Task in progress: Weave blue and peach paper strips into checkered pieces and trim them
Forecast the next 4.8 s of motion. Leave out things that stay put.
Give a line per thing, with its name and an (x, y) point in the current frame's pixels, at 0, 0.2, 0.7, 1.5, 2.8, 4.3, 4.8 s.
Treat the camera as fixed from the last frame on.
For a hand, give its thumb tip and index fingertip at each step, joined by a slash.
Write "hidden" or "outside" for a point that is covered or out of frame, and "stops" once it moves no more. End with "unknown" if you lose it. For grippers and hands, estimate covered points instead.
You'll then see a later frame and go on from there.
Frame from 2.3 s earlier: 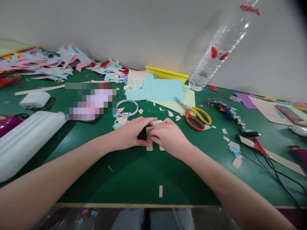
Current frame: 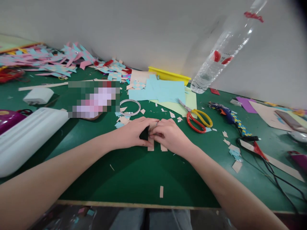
left hand: (155, 146)/(157, 132) (155, 146)/(160, 122) stops

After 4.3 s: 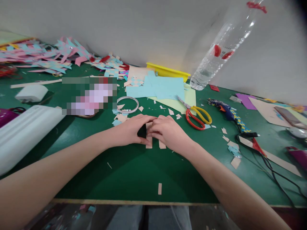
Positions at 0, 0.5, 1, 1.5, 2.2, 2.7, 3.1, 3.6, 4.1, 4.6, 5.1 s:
woven blue and peach paper piece: (152, 132) (152, 131) (151, 131) (152, 131) (152, 130) (152, 130) (152, 130) (152, 130) (152, 131) (152, 131) (158, 130)
left hand: (152, 144)/(159, 122) (152, 144)/(157, 122) (152, 144)/(158, 122) (152, 144)/(158, 122) (153, 146)/(158, 120) (153, 145)/(158, 120) (152, 146)/(153, 132) (152, 146)/(150, 135) unknown
right hand: (150, 134)/(150, 137) (150, 134)/(151, 140) (151, 134)/(152, 138) (151, 135)/(154, 140) (152, 136)/(152, 139) (153, 136)/(153, 140) (150, 137)/(151, 137) (152, 136)/(154, 139) (154, 133)/(160, 136) (156, 128)/(160, 133) (182, 109)/(179, 112)

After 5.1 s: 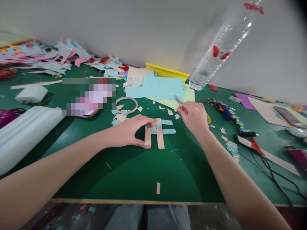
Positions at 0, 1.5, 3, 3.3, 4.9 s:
woven blue and peach paper piece: (156, 130) (155, 132) (155, 129) (154, 130) (144, 131)
left hand: (149, 147)/(157, 122) (144, 139)/(147, 139) (146, 136)/(148, 138) (146, 134)/(139, 138) (145, 126)/(147, 125)
right hand: (180, 109)/(178, 112) (155, 127)/(148, 120) (165, 119)/(158, 115) (165, 120)/(157, 116) (164, 125)/(154, 123)

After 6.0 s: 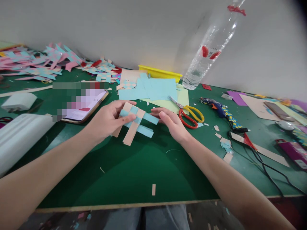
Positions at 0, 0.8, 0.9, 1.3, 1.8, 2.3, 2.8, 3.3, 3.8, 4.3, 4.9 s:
woven blue and peach paper piece: (134, 121) (139, 136) (139, 136) (139, 138) (136, 128) (137, 129) (139, 127) (135, 116) (141, 115) (144, 116) (143, 117)
left hand: (137, 116)/(136, 105) (145, 129)/(144, 125) (145, 128)/(144, 125) (144, 128)/(143, 127) (138, 119)/(136, 116) (137, 120)/(136, 117) (140, 122)/(139, 115) (132, 110)/(129, 103) (135, 111)/(133, 107) (140, 118)/(141, 112) (141, 119)/(142, 112)
right hand: (158, 114)/(151, 112) (146, 129)/(146, 131) (146, 129)/(146, 131) (144, 131)/(146, 132) (147, 133)/(147, 130) (148, 130)/(147, 131) (149, 127)/(147, 128) (162, 108)/(145, 121) (141, 132)/(140, 130) (146, 124)/(151, 130) (146, 125)/(149, 130)

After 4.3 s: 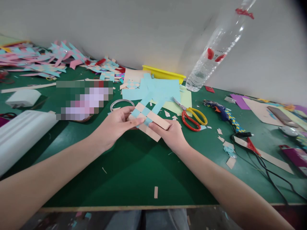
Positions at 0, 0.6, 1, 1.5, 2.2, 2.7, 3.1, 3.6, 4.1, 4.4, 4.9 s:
woven blue and peach paper piece: (148, 117) (147, 118) (146, 119) (147, 120) (147, 120) (146, 119) (145, 118) (143, 118) (140, 122) stops
left hand: (144, 118)/(145, 113) (145, 119)/(145, 113) (145, 121)/(144, 115) (146, 122)/(144, 117) (146, 123)/(145, 118) (147, 124)/(145, 120) (146, 123)/(144, 119) (143, 121)/(141, 114) (145, 125)/(139, 127) (145, 125)/(136, 127) (144, 125)/(135, 124)
right hand: (150, 125)/(154, 131) (150, 126)/(153, 131) (149, 127)/(155, 133) (148, 127)/(152, 130) (149, 126)/(150, 129) (148, 127)/(145, 122) (152, 123)/(150, 125) (155, 120)/(150, 124) (152, 125)/(148, 129) stops

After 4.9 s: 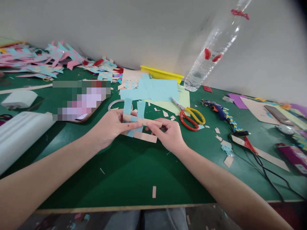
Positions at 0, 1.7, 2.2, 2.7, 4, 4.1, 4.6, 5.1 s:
woven blue and peach paper piece: (138, 122) (144, 118) (144, 118) (144, 120) (144, 119) (144, 118) (134, 139) (138, 138)
left hand: (142, 125)/(133, 124) (137, 115)/(136, 120) (134, 112)/(138, 114) (135, 114)/(139, 115) (136, 117)/(139, 115) (135, 117)/(139, 113) (131, 112)/(136, 112) (139, 130)/(143, 131)
right hand: (150, 124)/(147, 130) (157, 119)/(154, 118) (157, 120)/(153, 119) (156, 121)/(153, 121) (156, 121)/(153, 121) (158, 120)/(154, 120) (144, 161)/(140, 144) (149, 136)/(146, 137)

